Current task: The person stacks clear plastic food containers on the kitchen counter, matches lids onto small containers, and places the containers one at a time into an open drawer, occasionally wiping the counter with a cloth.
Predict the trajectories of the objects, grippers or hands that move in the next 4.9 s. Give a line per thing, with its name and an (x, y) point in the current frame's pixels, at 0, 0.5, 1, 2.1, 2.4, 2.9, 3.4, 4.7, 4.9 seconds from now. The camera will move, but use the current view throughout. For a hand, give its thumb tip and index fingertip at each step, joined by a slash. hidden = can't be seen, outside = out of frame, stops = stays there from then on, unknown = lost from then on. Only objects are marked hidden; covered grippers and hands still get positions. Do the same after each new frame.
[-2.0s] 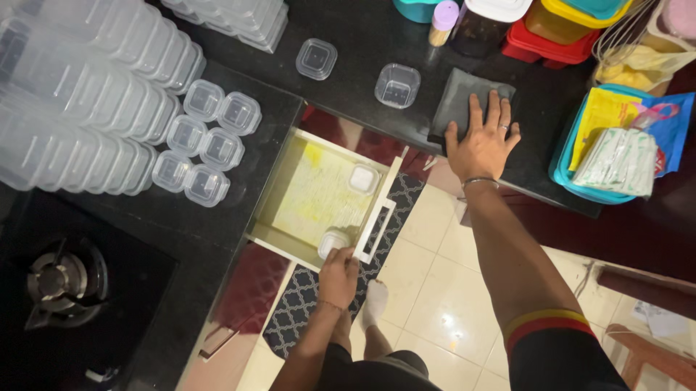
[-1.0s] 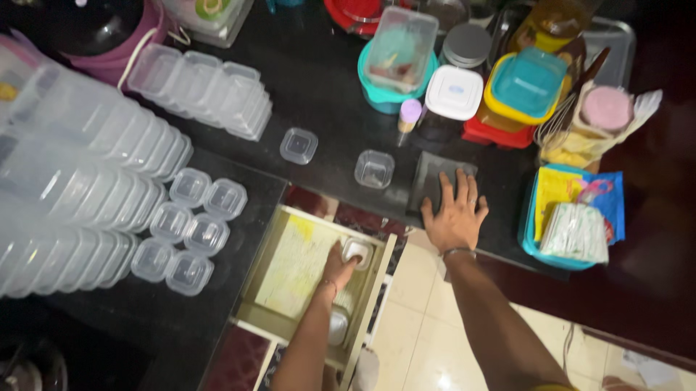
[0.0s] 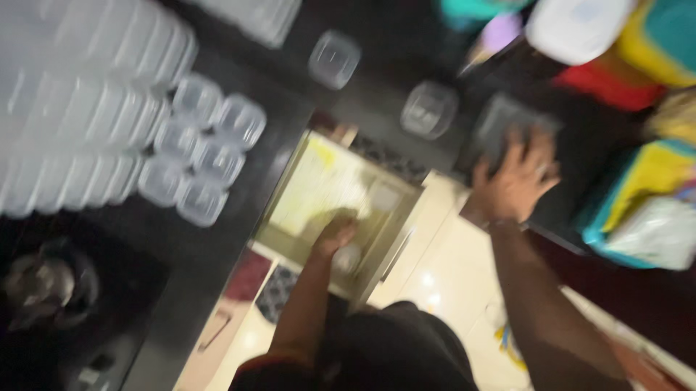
small clear square container: (428, 110) (428, 110) (428, 110) (428, 110) (428, 110) (428, 110) (428, 110) (484, 261) (513, 241)
left hand: (351, 226)/(351, 224) (363, 242)/(356, 231) (357, 240)/(352, 232) (137, 363)/(146, 343) (102, 374)/(114, 355) (14, 365)/(29, 341) (201, 321)/(212, 300) (398, 289)/(409, 283) (440, 351)/(449, 332)
right hand: (482, 161)/(514, 128) (492, 171)/(516, 134) (484, 156)/(513, 124) (398, 349)/(417, 337) (377, 346)/(386, 330) (396, 381)/(404, 368) (427, 310)/(430, 294) (517, 277)/(510, 266) (557, 262)/(525, 247)

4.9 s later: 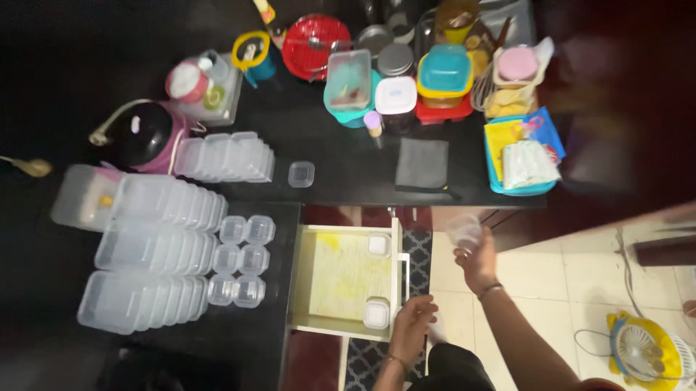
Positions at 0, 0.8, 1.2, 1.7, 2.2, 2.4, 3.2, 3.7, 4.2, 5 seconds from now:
small clear square container: (464, 232) outside (294, 378) (341, 280) (370, 242) (371, 241) (369, 248) (369, 248) (379, 248) (379, 248)
left hand: (427, 313)/(431, 301) outside outside/(276, 378) (338, 290)/(322, 277) (365, 251)/(354, 242) (371, 247)/(361, 237) (375, 245)/(363, 238) (375, 247)/(371, 242) (328, 266)/(321, 255) outside
right hand: (483, 227)/(466, 230) outside (363, 290)/(359, 266) (430, 159)/(440, 138) (424, 160)/(430, 144) (425, 164)/(431, 147) (422, 167)/(428, 150) (424, 167)/(430, 149) (425, 163)/(430, 147) (437, 314)/(434, 293)

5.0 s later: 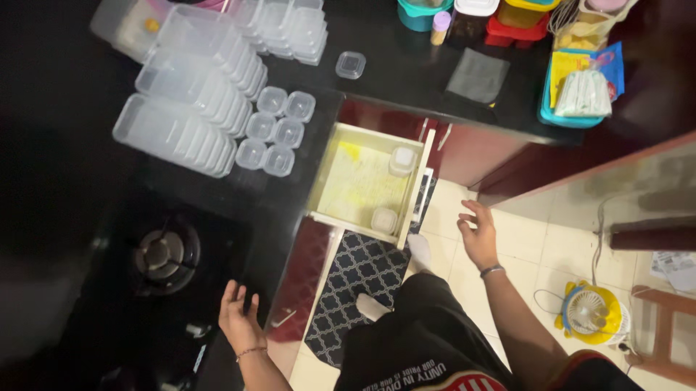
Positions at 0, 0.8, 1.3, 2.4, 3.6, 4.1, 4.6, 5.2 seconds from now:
small clear square lid: (350, 65) (350, 65) (350, 65) (401, 119) (431, 255) (430, 251) (474, 238) (388, 206)
left hand: (239, 300)/(232, 282) (225, 301)/(225, 279) (210, 286)/(207, 276) (209, 272)/(204, 256) (210, 365)/(207, 341) (317, 273)/(314, 251) (491, 265)/(474, 211) (396, 211)/(373, 182)
right hand: (462, 221)/(465, 202) (466, 249)/(464, 238) (411, 147)/(408, 141) (392, 131)/(406, 114) (424, 270)/(422, 269) (435, 254)/(449, 257) (474, 239)/(481, 219) (490, 99)/(499, 84)

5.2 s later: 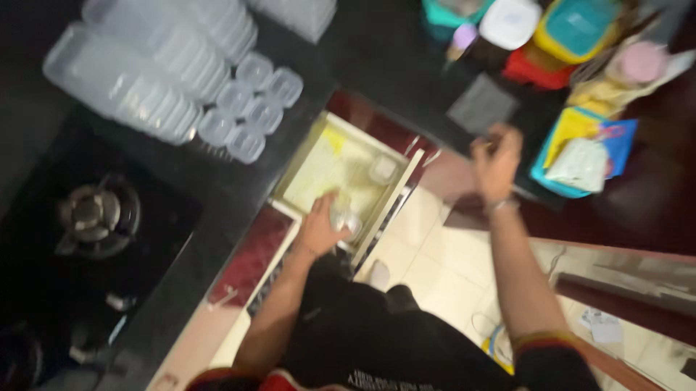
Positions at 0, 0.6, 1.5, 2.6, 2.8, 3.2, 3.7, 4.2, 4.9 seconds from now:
small clear square lid: (344, 216) (362, 210) (362, 214) (358, 224) (356, 226) (341, 223) stops
left hand: (348, 227)/(334, 190) (365, 219)/(354, 192) (364, 228)/(362, 202) (362, 230)/(365, 216) (358, 232)/(363, 219) (359, 210)/(360, 200) (330, 223)/(325, 211) (274, 227)/(270, 211) (166, 172)/(165, 160)
right hand: (480, 143)/(494, 130) (507, 123)/(525, 107) (508, 124)/(523, 108) (512, 127)/(533, 111) (509, 129)/(529, 110) (506, 137)/(525, 117) (474, 202)/(499, 186) (377, 262)/(377, 246) (365, 211)/(370, 206)

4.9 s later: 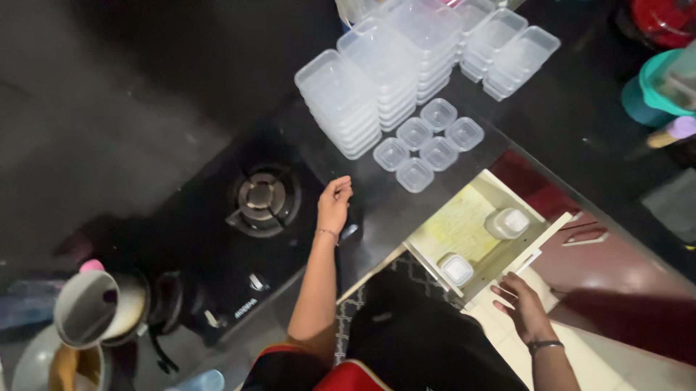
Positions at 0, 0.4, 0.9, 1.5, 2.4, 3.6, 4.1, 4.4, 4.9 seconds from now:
grey cloth: (674, 204) (674, 204) (674, 204) (674, 204) (678, 218) (581, 137) (564, 68) (555, 65) (562, 69)
cream kitchen drawer: (481, 237) (474, 231) (461, 218) (457, 216) (450, 214) stops
left hand: (348, 188)/(348, 178) (353, 195)/(356, 188) (358, 201)/(359, 195) (376, 206)/(379, 199) (456, 222)/(460, 212) (533, 135)/(532, 132) (529, 124)/(530, 124) (527, 127)/(527, 126) (533, 121)/(531, 121)
right hand: (508, 278)/(505, 274) (477, 254)/(479, 250) (448, 232)/(444, 224) (460, 249)/(456, 239) (658, 228)/(688, 216) (569, 130)/(581, 113) (557, 62)/(567, 47) (549, 55)/(563, 36) (554, 70)/(567, 52)

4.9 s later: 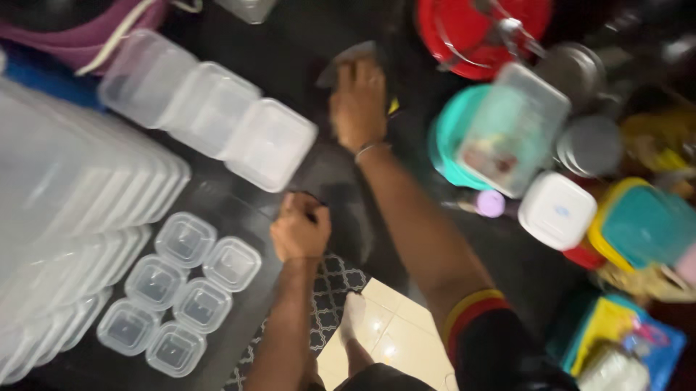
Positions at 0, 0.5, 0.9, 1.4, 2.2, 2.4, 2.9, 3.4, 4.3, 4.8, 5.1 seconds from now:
grey cloth: (353, 70) (527, 359) outside outside (455, 390) outside outside outside outside hidden outside
left hand: (319, 205)/(316, 205) (315, 216)/(315, 218) (317, 209)/(318, 212) (315, 210)/(317, 211) (313, 228)/(318, 226) (333, 290)/(343, 288) outside outside outside outside (417, 372)/(411, 365)
right hand: (335, 93)/(344, 64) (405, 278)/(415, 252) (488, 340)/(514, 325) (442, 322)/(457, 306) (365, 308)/(382, 270) (407, 352)/(417, 336) outside/(365, 390) outside outside outside outside

